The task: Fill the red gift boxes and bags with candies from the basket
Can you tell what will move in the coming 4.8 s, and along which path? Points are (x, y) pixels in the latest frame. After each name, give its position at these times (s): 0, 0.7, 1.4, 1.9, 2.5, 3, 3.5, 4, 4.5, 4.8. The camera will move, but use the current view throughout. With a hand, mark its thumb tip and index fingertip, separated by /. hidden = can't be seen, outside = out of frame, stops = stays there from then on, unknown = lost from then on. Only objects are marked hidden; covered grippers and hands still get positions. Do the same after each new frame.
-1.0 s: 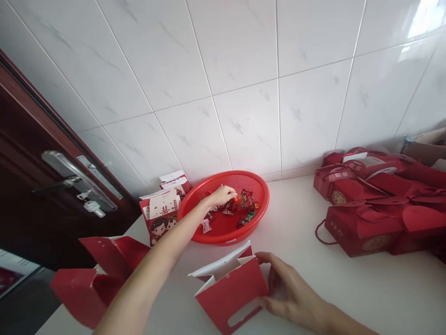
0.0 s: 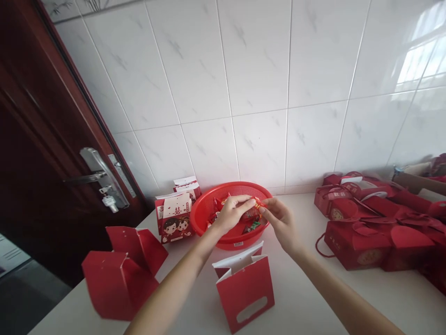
orange-red candy with gold lettering: (257, 203) (252, 207) (256, 204) (260, 202) (274, 194) (268, 199) (268, 199) (268, 198) (260, 201) (257, 205)
left hand: (258, 199)/(257, 210) (251, 204)/(253, 204) (251, 209)/(252, 199) (249, 207)/(251, 197) (244, 224)/(253, 216) (223, 200)/(227, 204) (246, 215)/(246, 214) (250, 219)/(249, 219) (248, 192)/(249, 193) (243, 201)/(244, 194)
right hand: (259, 207)/(261, 207) (253, 208)/(255, 214) (258, 206)/(258, 203) (260, 203)/(261, 202) (274, 193)/(275, 194) (267, 197)/(269, 198) (267, 198)/(268, 200) (266, 198)/(268, 199) (263, 200)/(262, 200) (260, 205)/(259, 203)

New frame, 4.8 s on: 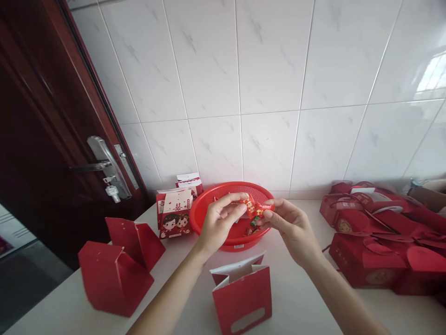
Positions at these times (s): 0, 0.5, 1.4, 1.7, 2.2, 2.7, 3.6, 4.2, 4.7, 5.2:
orange-red candy with gold lettering: (262, 209) (263, 206) (258, 211) (256, 212) (255, 215) (253, 219) (257, 217) (256, 225) (259, 224) (258, 221)
orange-red candy with gold lettering: (248, 204) (249, 210) (250, 201) (247, 201) (239, 198) (248, 208) (248, 210) (249, 213) (253, 212) (253, 208)
left hand: (247, 205)/(248, 196) (255, 216)/(248, 199) (249, 210)/(249, 202) (250, 213)/(248, 198) (239, 206)/(241, 197) (249, 213)/(252, 210) (251, 218)/(252, 201) (251, 223)/(256, 205) (252, 221)/(247, 201) (251, 218)/(248, 203)
right hand: (265, 210)/(263, 208) (270, 206)/(273, 213) (262, 210)/(261, 213) (259, 216)/(257, 210) (258, 219)/(260, 210) (253, 223)/(254, 212) (262, 210)/(268, 216) (259, 213)/(260, 217) (261, 212)/(267, 221) (262, 211)/(263, 215)

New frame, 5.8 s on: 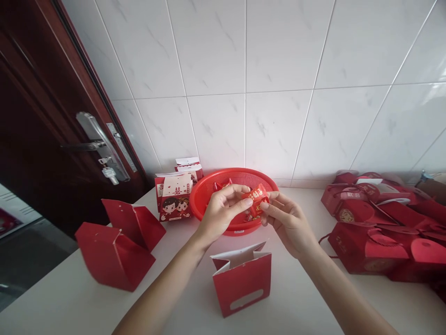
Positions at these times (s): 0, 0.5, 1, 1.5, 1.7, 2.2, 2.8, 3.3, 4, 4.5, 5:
orange-red candy with gold lettering: (260, 206) (258, 205) (265, 199) (270, 197) (271, 195) (283, 196) (279, 197) (276, 199) (279, 197) (283, 197) (299, 191)
orange-red candy with gold lettering: (254, 195) (255, 192) (236, 191) hidden hidden hidden hidden hidden hidden hidden hidden
dark red wrapped candy: hidden hidden hidden hidden hidden hidden hidden hidden hidden (271, 201) (289, 187)
left hand: (253, 199)/(250, 194) (251, 197)/(249, 191) (234, 194)/(234, 188) (214, 208)/(221, 205) (213, 203)/(219, 203) (220, 208)/(216, 204) (213, 214)/(212, 209) (215, 213)/(217, 206) (237, 202)/(229, 208) (283, 188)/(277, 210) (239, 191)/(241, 193)
right hand: (261, 203)/(263, 203) (265, 200)/(263, 200) (273, 192)/(268, 198) (277, 189)/(273, 191) (279, 187)/(274, 190) (291, 187)/(287, 187) (285, 189)/(283, 191) (281, 191)/(279, 193) (282, 187)/(280, 194) (289, 184)/(285, 191) (302, 177)/(301, 186)

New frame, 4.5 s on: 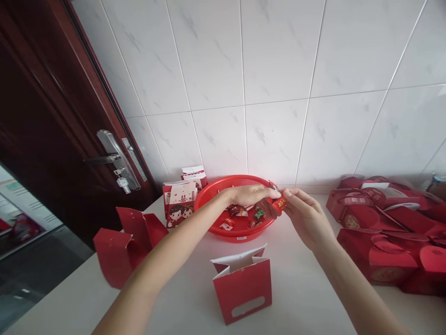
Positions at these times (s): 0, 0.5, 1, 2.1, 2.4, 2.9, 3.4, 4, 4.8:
orange-red candy with gold lettering: (280, 203) (295, 197) (295, 198) (294, 196) (295, 196) (295, 195) (297, 196) (294, 196) (293, 196)
dark red wrapped candy: (270, 207) (286, 193) (288, 197) (292, 204) stops
left hand: (281, 194)/(276, 216) (242, 197)/(245, 199) (237, 213)/(245, 200) (245, 216)/(252, 207) (234, 235)/(237, 226) (228, 234)/(222, 225) (239, 203)/(242, 199) (252, 215)/(256, 216) (239, 213)/(237, 214)
right hand: (285, 190)/(282, 197) (297, 183)/(298, 192) (294, 184)/(292, 191) (290, 184)/(289, 192) (290, 185)/(290, 193) (290, 185)/(290, 191) (292, 184)/(291, 191) (290, 185)/(288, 193) (291, 185)/(288, 193)

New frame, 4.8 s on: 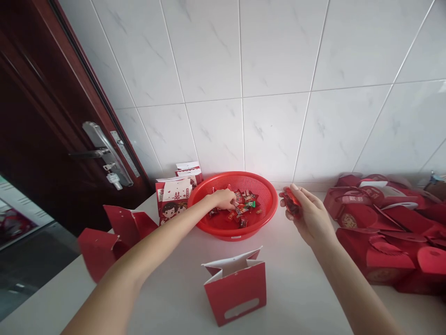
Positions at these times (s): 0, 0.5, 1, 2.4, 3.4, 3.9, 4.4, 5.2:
orange-red candy with gold lettering: (291, 196) (291, 197) (289, 198) (271, 208) hidden hidden hidden hidden
dark red wrapped candy: (291, 206) (290, 206) (289, 208) (275, 222) (271, 210) hidden hidden hidden
red snack packet with cartoon print: (221, 194) (221, 194) (224, 194) (254, 193) (222, 180) (218, 189) (226, 187) (218, 210)
left hand: (235, 211)/(232, 212) (230, 224)/(236, 225) (223, 195)/(227, 195) (239, 199)/(249, 202) (221, 181)/(219, 168) (221, 185)/(220, 175) (225, 189)/(224, 176) (214, 207)/(221, 203)
right hand: (289, 185)/(286, 193) (287, 186)/(286, 193) (286, 185)/(284, 196) (265, 197)/(271, 213) (265, 192)/(264, 196) (247, 194)/(248, 192) (248, 192)/(249, 189) (255, 191)/(256, 186)

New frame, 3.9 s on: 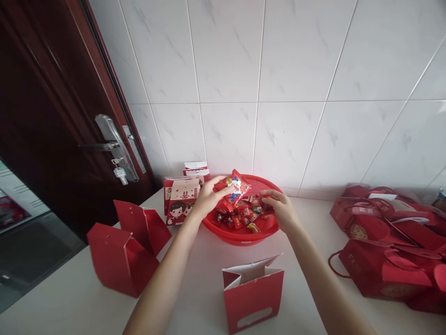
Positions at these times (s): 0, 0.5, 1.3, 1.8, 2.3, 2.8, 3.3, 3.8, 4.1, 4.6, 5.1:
red snack packet with cartoon print: (233, 191) (240, 190) (226, 212) (224, 214) (224, 214) (224, 214) (231, 212) (239, 202) (240, 199) (242, 201) (241, 204)
left hand: (236, 187)/(233, 177) (239, 191)/(236, 178) (223, 209)/(229, 205) (241, 209)/(239, 204) (239, 204)/(239, 201) (240, 208)/(232, 207) (241, 219)/(231, 211) (243, 196)/(243, 196) (243, 194)/(240, 183) (243, 197)/(240, 189) (245, 203)/(245, 193)
right hand: (260, 198)/(260, 195) (262, 196)/(261, 193) (269, 195)/(268, 190) (270, 193)/(273, 189) (268, 192)/(271, 191) (269, 193)/(271, 190) (266, 198)/(266, 193) (258, 204)/(257, 202) (258, 203)/(256, 201) (255, 204)/(255, 201) (248, 200)/(252, 205)

